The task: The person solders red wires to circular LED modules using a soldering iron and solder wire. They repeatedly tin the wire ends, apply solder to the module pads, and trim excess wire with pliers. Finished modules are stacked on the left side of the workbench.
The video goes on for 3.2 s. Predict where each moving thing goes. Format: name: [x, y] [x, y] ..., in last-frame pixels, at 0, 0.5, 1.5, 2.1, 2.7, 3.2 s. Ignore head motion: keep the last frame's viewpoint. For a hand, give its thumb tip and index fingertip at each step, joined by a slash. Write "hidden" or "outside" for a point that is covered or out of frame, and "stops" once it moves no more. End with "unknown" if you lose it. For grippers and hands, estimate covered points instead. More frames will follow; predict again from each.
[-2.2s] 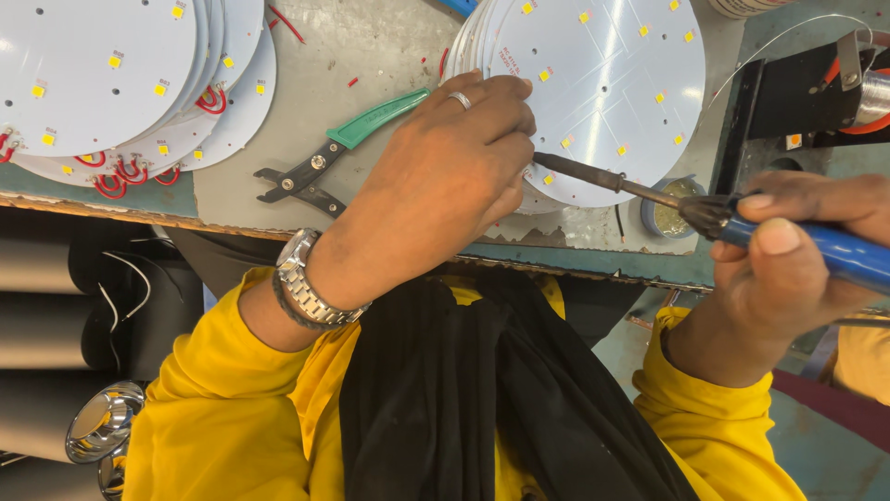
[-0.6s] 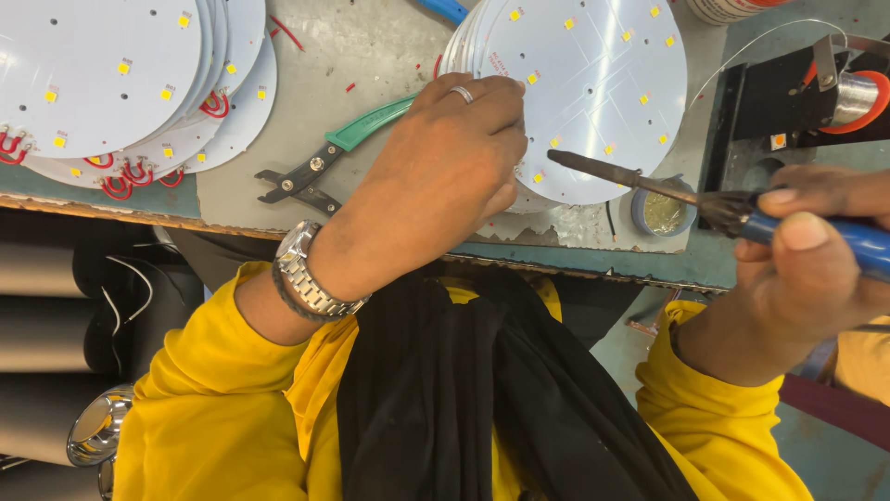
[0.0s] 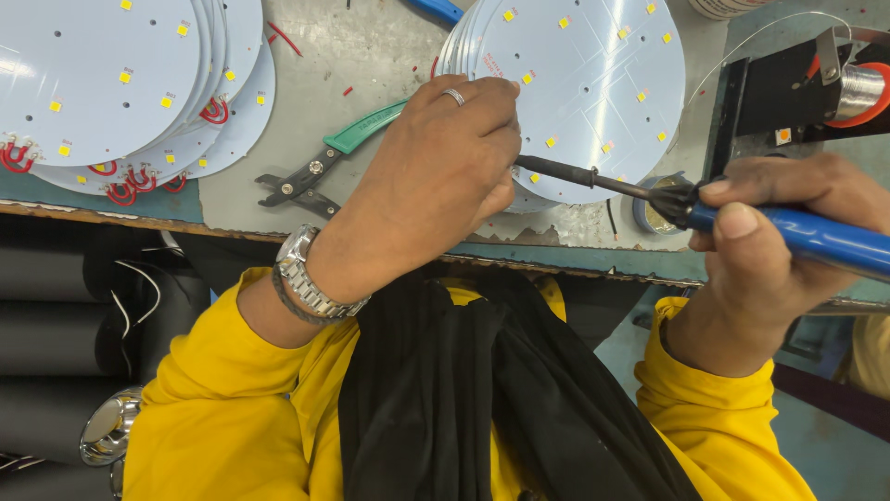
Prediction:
blue-handled soldering iron: [716, 220] [871, 261] [788, 218] [802, 200] [816, 201] [806, 186]
left hand: [501, 175]/[498, 149] [493, 180]/[489, 167] [482, 173]/[472, 171] stops
right hand: [738, 204]/[739, 202] outside [768, 190]/[761, 200] [775, 171]/[768, 180] [793, 171]/[789, 177] [777, 159]/[772, 167]

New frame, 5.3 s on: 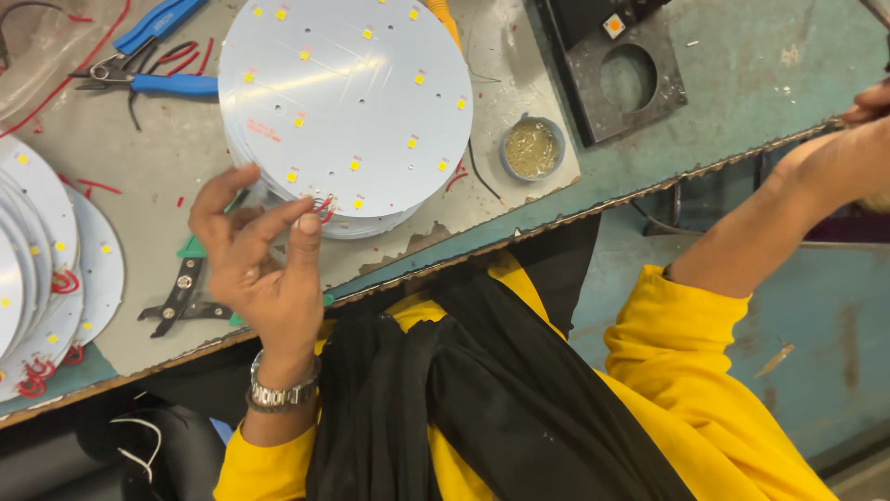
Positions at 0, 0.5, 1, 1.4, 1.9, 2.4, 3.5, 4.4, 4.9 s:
green-handled wire stripper: [192, 283] [192, 283] [192, 283] [192, 283] [238, 372] [472, 344] [461, 163] [441, 173] [437, 171]
short red wire: [321, 206] hidden hidden hidden hidden [334, 183] hidden hidden hidden
left hand: [324, 215]/[311, 206] [349, 183]/[333, 177] [304, 192]/[298, 176] [156, 321]/[123, 322] [32, 405]/[14, 408] [348, 230]/[328, 207] [370, 225]/[331, 172] stops

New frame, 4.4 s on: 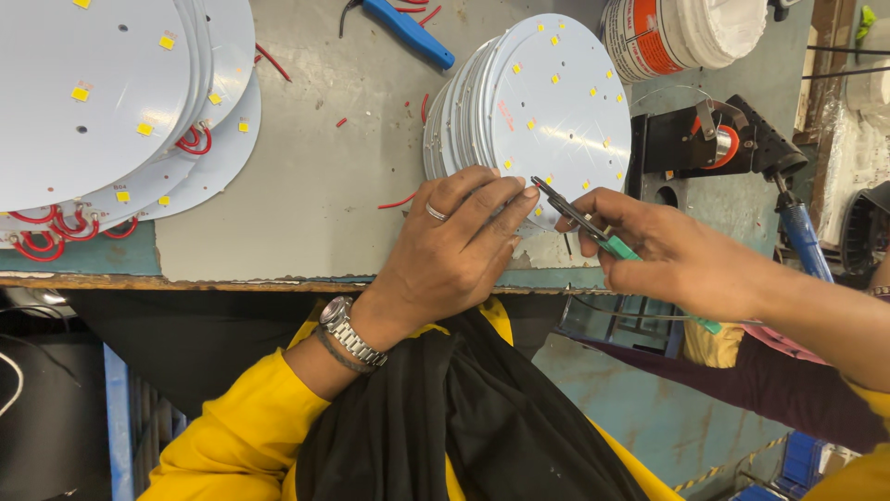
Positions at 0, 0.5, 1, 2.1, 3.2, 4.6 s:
green-handled wire stripper: [598, 234] [596, 231] [597, 232] [594, 234] [570, 369] [368, 196]
short red wire: hidden hidden hidden [523, 199] [529, 201] [450, 212]
round white LED module: [559, 118] [559, 118] [559, 118] [559, 118] [567, 142] [556, 145]
left hand: [509, 240]/[529, 191] [506, 242]/[528, 192] [503, 240]/[528, 190] [519, 217]/[518, 190] [515, 207]/[517, 187] [458, 231]/[446, 203]
right hand: [610, 281]/[559, 227] [601, 281]/[567, 215] [600, 279]/[566, 213] [601, 272]/[566, 223] [598, 393]/[521, 332] [555, 259]/[637, 222]

